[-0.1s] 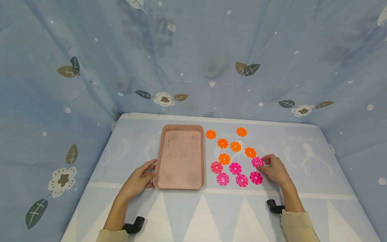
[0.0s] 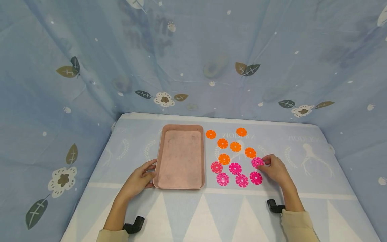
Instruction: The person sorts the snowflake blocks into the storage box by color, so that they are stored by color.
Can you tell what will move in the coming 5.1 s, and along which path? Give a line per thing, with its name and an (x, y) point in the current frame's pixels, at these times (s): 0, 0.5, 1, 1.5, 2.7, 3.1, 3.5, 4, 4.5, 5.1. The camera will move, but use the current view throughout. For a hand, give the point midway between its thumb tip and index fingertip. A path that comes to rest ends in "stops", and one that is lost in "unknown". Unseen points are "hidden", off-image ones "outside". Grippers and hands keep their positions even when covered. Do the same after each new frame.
pink snowflake block: (258, 163) (258, 164) (251, 159) (238, 148) (185, 130) (171, 135) stops
right hand: (260, 164) (263, 163) (255, 157) (242, 146) (187, 128) (174, 134) (173, 135) (173, 134) (176, 127) (201, 135)

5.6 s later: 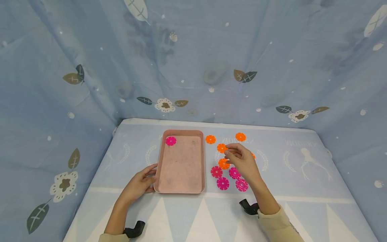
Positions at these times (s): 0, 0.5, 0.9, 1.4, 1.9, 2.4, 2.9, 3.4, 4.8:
pink snowflake block: (255, 182) (255, 182) (255, 182) (255, 182) (256, 182) (256, 182) (256, 183) (256, 182) (209, 142)
right hand: (223, 150) (243, 161) (255, 170) (257, 178) (257, 183) (257, 183) (260, 181) (260, 181) (212, 140)

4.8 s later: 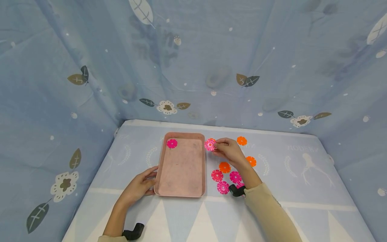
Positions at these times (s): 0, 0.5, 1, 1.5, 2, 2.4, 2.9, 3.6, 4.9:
pink snowflake block: (210, 145) (189, 136) (183, 143) stops
right hand: (213, 143) (190, 134) (184, 141) (186, 142) (197, 139) (213, 143) (231, 155) (245, 174) (243, 189)

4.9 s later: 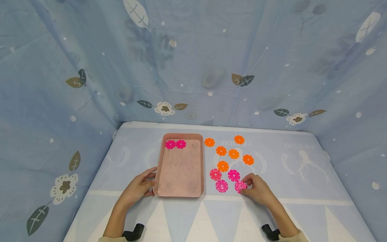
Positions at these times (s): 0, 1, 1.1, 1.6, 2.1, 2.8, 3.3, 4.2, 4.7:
pink snowflake block: (241, 187) (239, 182) (237, 178) (221, 161) (206, 142) (193, 142) (192, 145) stops
right hand: (241, 187) (241, 179) (239, 175) (225, 159) (209, 141) (194, 139) (193, 140) (216, 147) (232, 160)

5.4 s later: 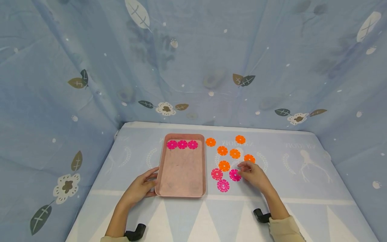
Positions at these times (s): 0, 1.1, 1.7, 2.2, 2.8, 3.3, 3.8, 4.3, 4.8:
pink snowflake block: (235, 175) (236, 175) (235, 173) (230, 166) (214, 153) (191, 145) (174, 152) (170, 156) (171, 155)
right hand: (236, 171) (238, 173) (237, 170) (232, 162) (216, 151) (192, 142) (176, 150) (173, 152) (176, 147)

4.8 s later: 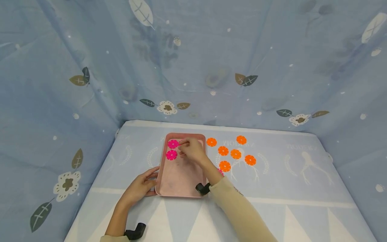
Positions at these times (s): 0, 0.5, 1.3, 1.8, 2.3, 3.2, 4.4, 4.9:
pink snowflake block: (224, 186) (224, 186) (224, 186) (224, 186) (224, 185) (225, 186) (214, 161) (195, 146)
right hand: (177, 146) (196, 149) (226, 171) (225, 182) (224, 185) (225, 183) (215, 158) (196, 143)

